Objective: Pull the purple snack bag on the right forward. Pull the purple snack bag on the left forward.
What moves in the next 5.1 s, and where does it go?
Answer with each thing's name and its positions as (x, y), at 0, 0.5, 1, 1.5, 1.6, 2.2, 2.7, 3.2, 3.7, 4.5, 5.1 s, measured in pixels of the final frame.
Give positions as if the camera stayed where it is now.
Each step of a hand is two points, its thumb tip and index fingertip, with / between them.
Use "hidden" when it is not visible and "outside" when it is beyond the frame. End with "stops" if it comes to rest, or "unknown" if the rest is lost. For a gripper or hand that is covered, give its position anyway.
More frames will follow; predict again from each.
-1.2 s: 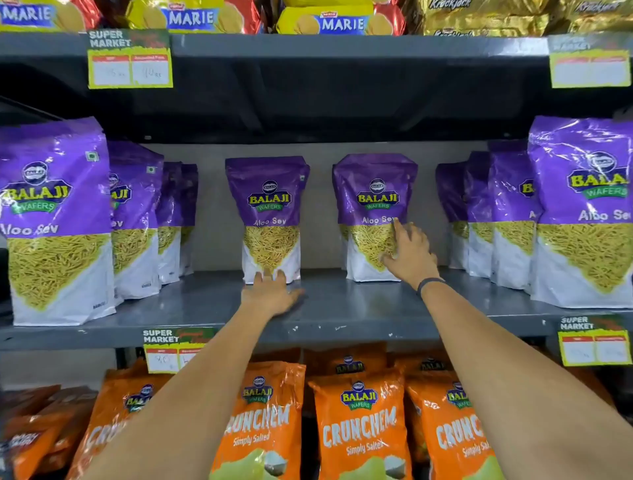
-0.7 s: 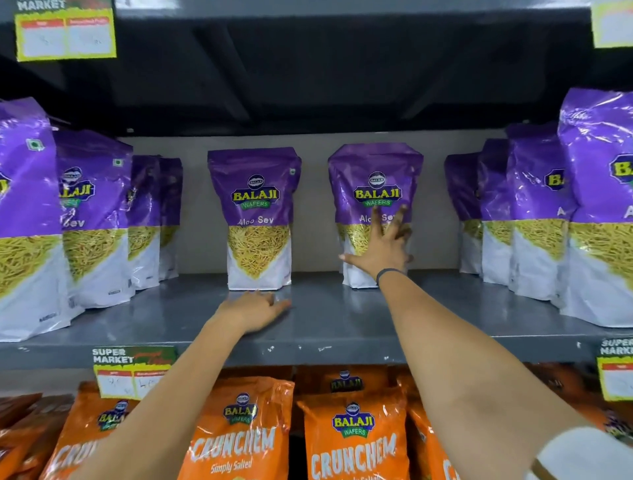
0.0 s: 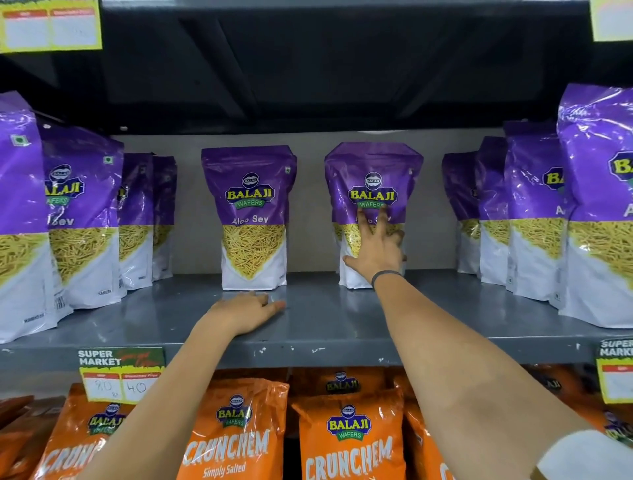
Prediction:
purple Balaji Aloo Sev bag: (373, 216) (377, 215) (379, 214) (384, 213) (386, 212) (395, 211) stops
left hand: (283, 299)/(271, 299) (282, 299)/(270, 300) (281, 300)/(268, 300) (282, 300)/(268, 301) (282, 300)/(268, 302) (283, 299)/(270, 294) (282, 299)/(270, 298) (282, 297)/(270, 299) (277, 299)/(258, 302) (195, 299)/(198, 298) (196, 298)/(202, 296)
right hand: (344, 260)/(362, 212) (347, 261)/(366, 211) (349, 263)/(369, 209) (349, 269)/(372, 208) (350, 270)/(373, 208) (355, 277)/(383, 205) (356, 278)/(387, 208) (360, 278)/(397, 224) (352, 258)/(380, 223) (205, 237)/(238, 200) (225, 253)/(245, 204)

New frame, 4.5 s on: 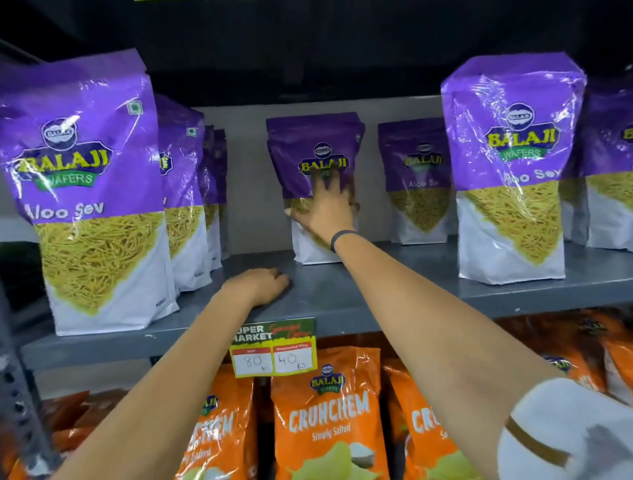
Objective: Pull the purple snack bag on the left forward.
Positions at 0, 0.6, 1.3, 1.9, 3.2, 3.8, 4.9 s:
purple Balaji Aloo Sev bag: (319, 188) (321, 190) (326, 188) (332, 187) (351, 179) (348, 183) (343, 183)
right hand: (288, 211)/(316, 171) (299, 227)/(317, 176) (306, 228)/(319, 179) (305, 228)/(324, 173) (312, 239)/(345, 175) (336, 253)/(378, 205) (318, 268)/(362, 213)

